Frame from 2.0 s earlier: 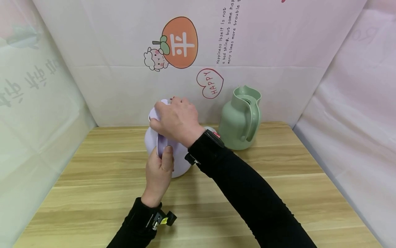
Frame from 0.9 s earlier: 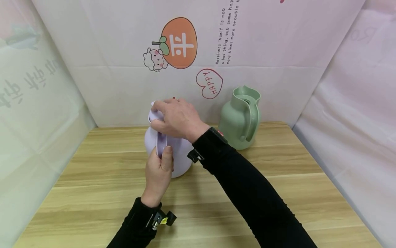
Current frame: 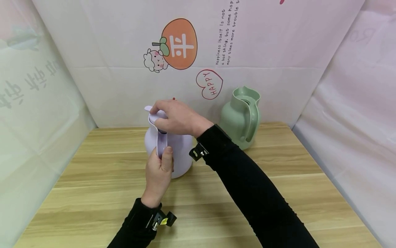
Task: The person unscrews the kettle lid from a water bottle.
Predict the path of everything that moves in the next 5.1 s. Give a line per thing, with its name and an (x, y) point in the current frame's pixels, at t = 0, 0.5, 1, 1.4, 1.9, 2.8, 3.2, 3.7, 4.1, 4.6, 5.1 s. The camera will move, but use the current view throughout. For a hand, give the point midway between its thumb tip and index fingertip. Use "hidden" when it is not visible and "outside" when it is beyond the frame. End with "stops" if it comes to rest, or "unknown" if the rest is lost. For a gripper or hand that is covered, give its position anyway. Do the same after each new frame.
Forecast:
right hand: (159, 118) (160, 115) (164, 117) (165, 117) (160, 114) (157, 114) (151, 112) (154, 120) (159, 121) stops

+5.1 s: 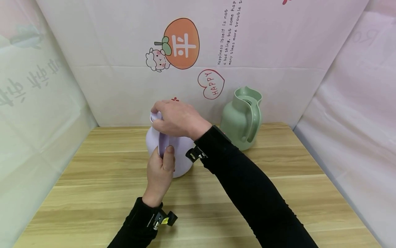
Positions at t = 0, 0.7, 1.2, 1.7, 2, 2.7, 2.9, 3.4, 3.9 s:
right hand: (160, 118) (162, 117) (160, 115) (158, 118) (161, 116) (159, 116) (159, 117) (159, 117) (152, 109)

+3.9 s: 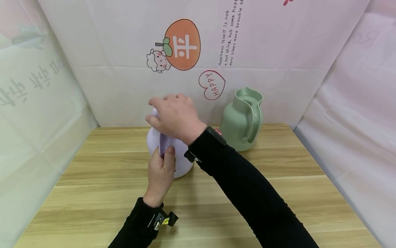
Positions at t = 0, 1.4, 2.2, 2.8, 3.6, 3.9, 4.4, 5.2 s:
right hand: (153, 110) (160, 117) (161, 119) (162, 119) (167, 117) (169, 118) (166, 118) (159, 113)

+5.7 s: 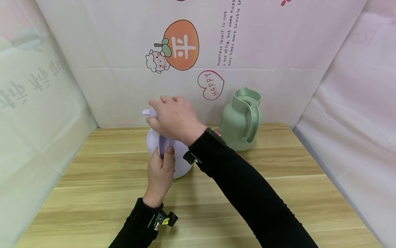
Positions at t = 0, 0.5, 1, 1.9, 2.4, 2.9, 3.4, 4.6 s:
right hand: (154, 109) (159, 117) (159, 115) (159, 118) (158, 110) (158, 118) (163, 120) (156, 116)

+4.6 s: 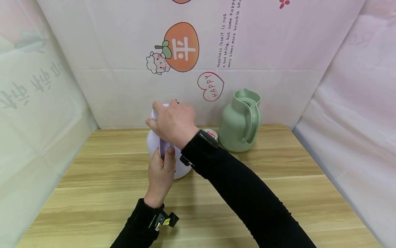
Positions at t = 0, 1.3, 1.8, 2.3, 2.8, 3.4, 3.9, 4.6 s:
lavender kettle lid: (156, 112) (158, 113) (158, 106) (165, 98) (176, 98) (193, 105) (201, 113) (201, 125)
right hand: (157, 117) (164, 118) (163, 112) (168, 96) (183, 89) (203, 94) (214, 103) (210, 119)

